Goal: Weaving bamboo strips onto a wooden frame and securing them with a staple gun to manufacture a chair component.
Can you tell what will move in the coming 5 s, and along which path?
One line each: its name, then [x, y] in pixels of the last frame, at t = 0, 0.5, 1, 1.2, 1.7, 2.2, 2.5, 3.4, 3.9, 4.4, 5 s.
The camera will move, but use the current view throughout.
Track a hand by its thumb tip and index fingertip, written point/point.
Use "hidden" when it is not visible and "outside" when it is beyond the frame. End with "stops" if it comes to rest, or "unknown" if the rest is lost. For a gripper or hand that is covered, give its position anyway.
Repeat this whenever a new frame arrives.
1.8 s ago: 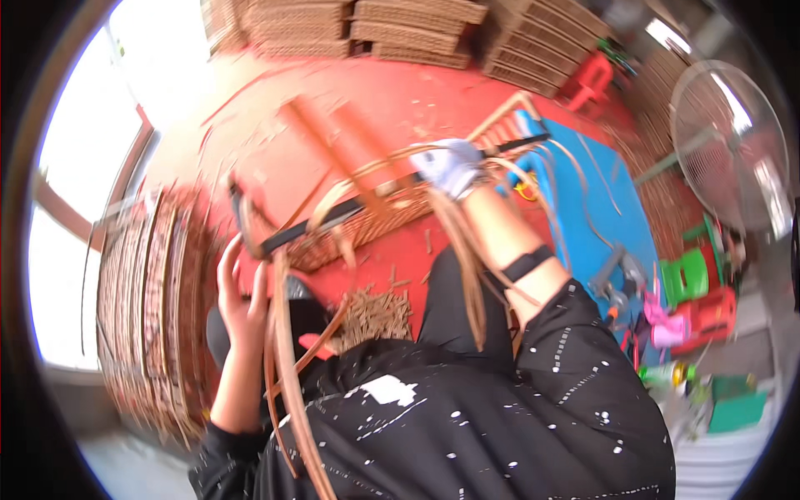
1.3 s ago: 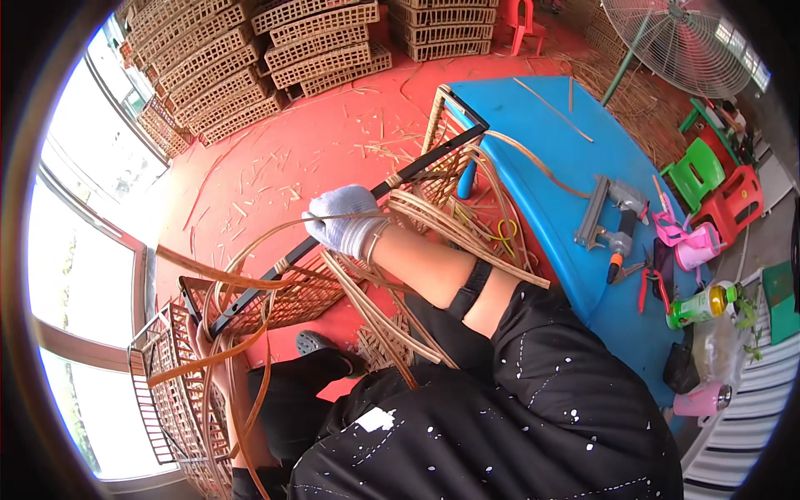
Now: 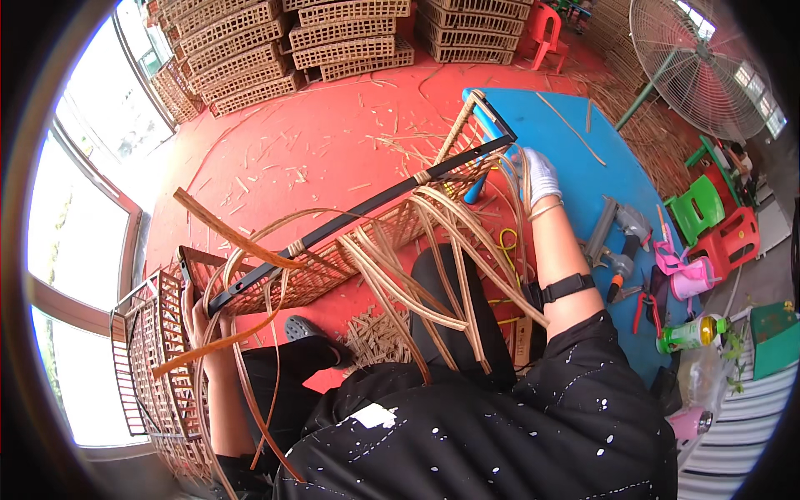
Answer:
woven bamboo chair frame with black bars and loose strip ends: [350, 237] [377, 232] [424, 233] [422, 231] [410, 228] [409, 221] [396, 217] [382, 222] [371, 247] [351, 271] [343, 282]
left hand: [220, 310]/[204, 294] [273, 233]/[266, 189] [427, 226]/[424, 208] [423, 222]/[415, 207] [416, 216]/[408, 202] [403, 220]/[400, 199] [390, 214]/[388, 193] [401, 213]/[393, 196] [436, 246]/[418, 226] [440, 266]/[422, 249] [263, 305]/[245, 280]
right hand: [527, 141]/[516, 149] [532, 148]/[542, 147] [527, 178]/[532, 188] [532, 160]/[530, 177] [533, 155]/[523, 164] [548, 145]/[544, 143] [542, 147]/[536, 144] [531, 145]/[522, 155] [582, 145]/[570, 151] [610, 144]/[593, 147] [425, 241]/[424, 237]

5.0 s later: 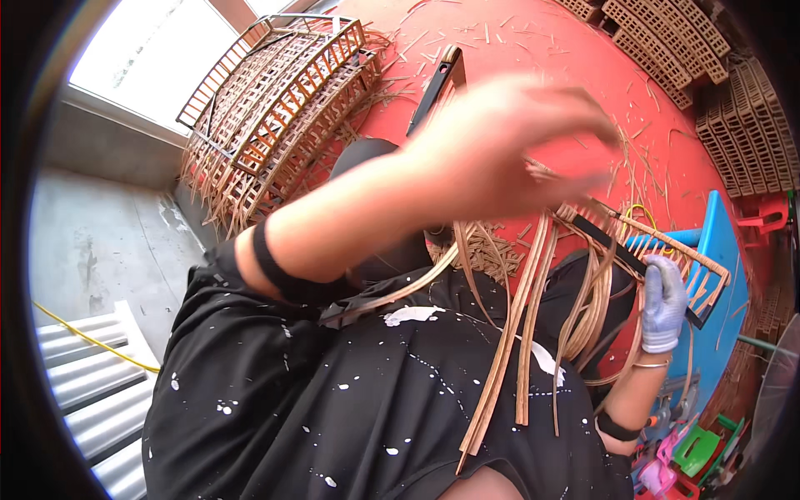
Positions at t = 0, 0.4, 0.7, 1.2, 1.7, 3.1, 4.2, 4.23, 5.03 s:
woven bamboo chair frame with black bars and loose strip ends: [569, 212] [554, 192] [547, 221] [557, 222] [565, 217] [571, 219] [601, 231] stops
left hand: [575, 176]/[595, 143] [435, 95]/[445, 86] [406, 189]/[410, 160] [458, 262]/[444, 194] [432, 290]/[440, 278] [460, 289]/[456, 317] [427, 264]/[432, 269] [427, 263]/[432, 269] [419, 262]/[429, 267]
right hand: [650, 266]/[648, 260] [649, 244]/[644, 250] [637, 275]/[634, 285] [651, 252]/[651, 269] [647, 250]/[647, 254] [471, 238]/[490, 215] [698, 401]/[694, 404] [692, 404]/[688, 408] [673, 437]/[666, 438]

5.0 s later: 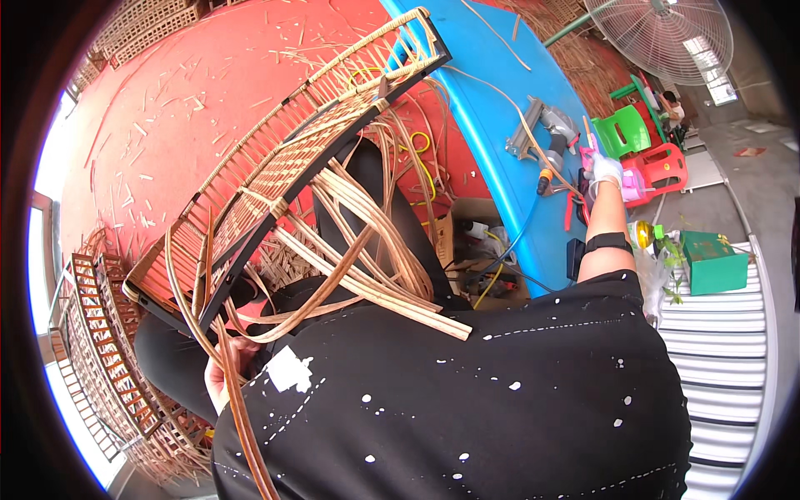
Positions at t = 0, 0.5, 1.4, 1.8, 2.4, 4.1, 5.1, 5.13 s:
woven bamboo chair frame with black bars and loose strip ends: [294, 152] [294, 152] [254, 196] [242, 196] [241, 194] [281, 166] [259, 187] [261, 188]
left hand: [230, 353]/[242, 344] [237, 350]/[249, 340] [257, 341]/[269, 329] [248, 342]/[250, 324] [229, 336]/[207, 315] [212, 351]/[193, 331] [224, 350]/[202, 331] [225, 347]/[204, 327]
right hand: [589, 153]/[586, 161] [576, 191]/[584, 197] [561, 169]/[563, 178] [547, 155]/[549, 163] [532, 151]/[535, 159] [568, 178]/[566, 185] [568, 174]/[571, 168] [574, 171]/[578, 165]

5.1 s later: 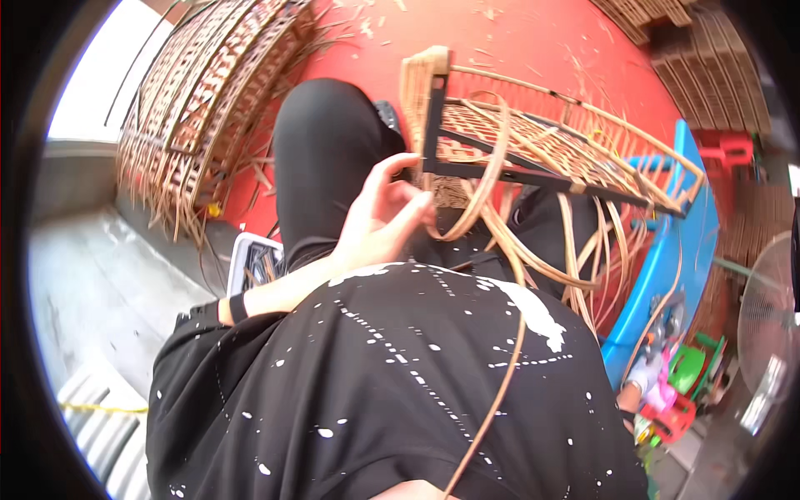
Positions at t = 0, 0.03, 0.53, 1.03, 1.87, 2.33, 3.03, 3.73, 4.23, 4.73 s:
woven bamboo chair frame with black bars and loose strip ends: [544, 140] [541, 143] [497, 135] [467, 129] [434, 118] [439, 120] [442, 118] [455, 118] stops
metal scissors: hidden hidden [710, 358] [565, 110] [432, 97] [435, 102] [449, 95] [408, 111] [472, 83] [489, 82]
left hand: [417, 198]/[406, 159] [422, 198]/[413, 159] [436, 202]/[433, 159] [438, 203]/[436, 160] [434, 198]/[434, 167] [434, 198]/[435, 168] [435, 197]/[437, 168] [438, 200]/[432, 155] [430, 201]/[430, 150] [429, 201]/[430, 148]
right hand: [644, 351]/[649, 350] [648, 354]/[654, 353] [719, 364]/[716, 363] [657, 44]/[602, 13] outside/[448, 35] outside/[481, 32] outside/[505, 24] outside/[439, 63] outside/[467, 2] outside

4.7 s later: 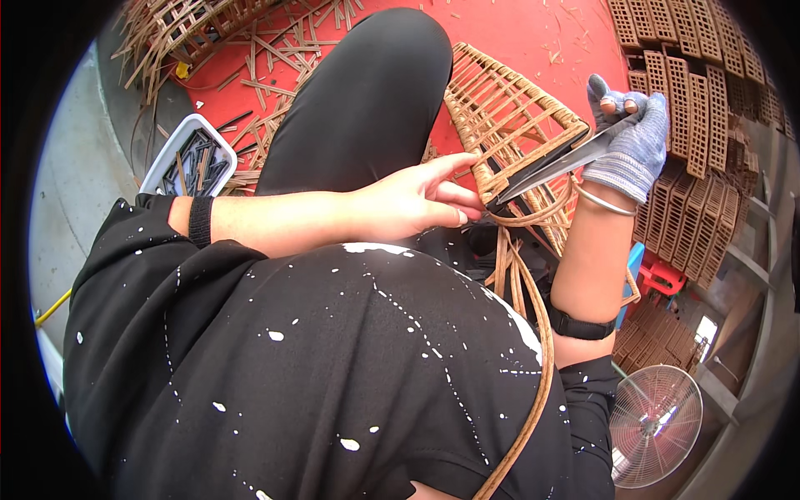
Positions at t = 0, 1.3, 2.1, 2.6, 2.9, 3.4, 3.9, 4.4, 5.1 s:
woven bamboo chair frame with black bars and loose strip ends: [525, 156] [532, 166] [533, 172] [529, 171] [536, 172] [572, 229] [569, 234] stops
metal scissors: [575, 157] [571, 172] [560, 189] [571, 182] [634, 235] [612, 366] [531, 386] hidden hidden
left hand: [461, 219]/[475, 162] [457, 216]/[477, 157] [453, 212]/[467, 151] [451, 209]/[468, 152] [457, 200]/[467, 155] [462, 213]/[494, 180] [462, 176]/[473, 171] [492, 187]/[488, 180] [483, 199]/[486, 197]
right hand: [658, 94]/[633, 104] [647, 127]/[628, 146] [647, 157]/[628, 178] [626, 158]/[616, 175] [677, 227]/[668, 246] [640, 387]/[632, 384] [540, 413]/[545, 401] [538, 408]/[536, 397] [527, 436]/[520, 433]

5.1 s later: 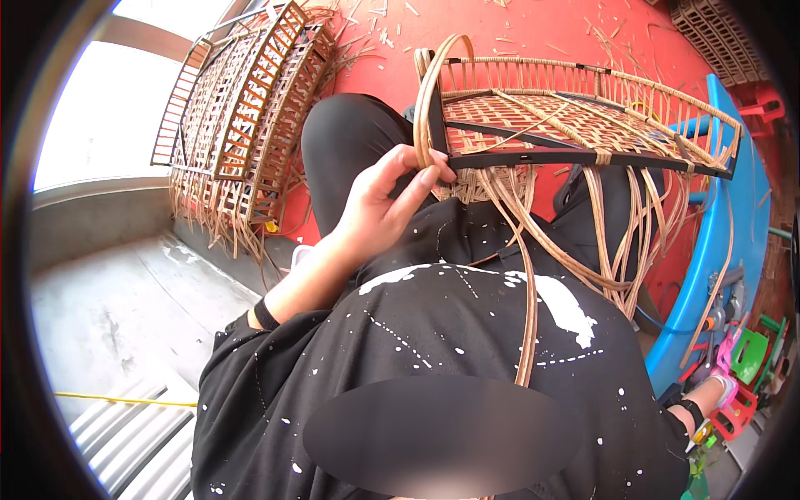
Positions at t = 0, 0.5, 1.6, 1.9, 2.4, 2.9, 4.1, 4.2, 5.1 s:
woven bamboo chair frame with black bars and loose strip ends: [569, 125] [582, 122] [572, 118] [576, 119] [582, 113] [569, 108] [569, 110] [569, 110] [581, 118]
left hand: [434, 173]/[440, 168] [422, 125]/[439, 144] [418, 140]/[430, 162] [426, 130]/[438, 153] [435, 73]/[438, 68] [439, 64]/[440, 46] [442, 108]/[435, 102] [442, 108]/[436, 103] [389, 101]/[393, 96]
right hand: [738, 390]/[733, 389] [676, 175]/[679, 153] [491, 169]/[506, 124] [489, 170]/[505, 125] [490, 167]/[503, 124] [500, 159]/[510, 120] [432, 140]/[453, 141] [432, 141]/[453, 141] [704, 164]/[702, 153]

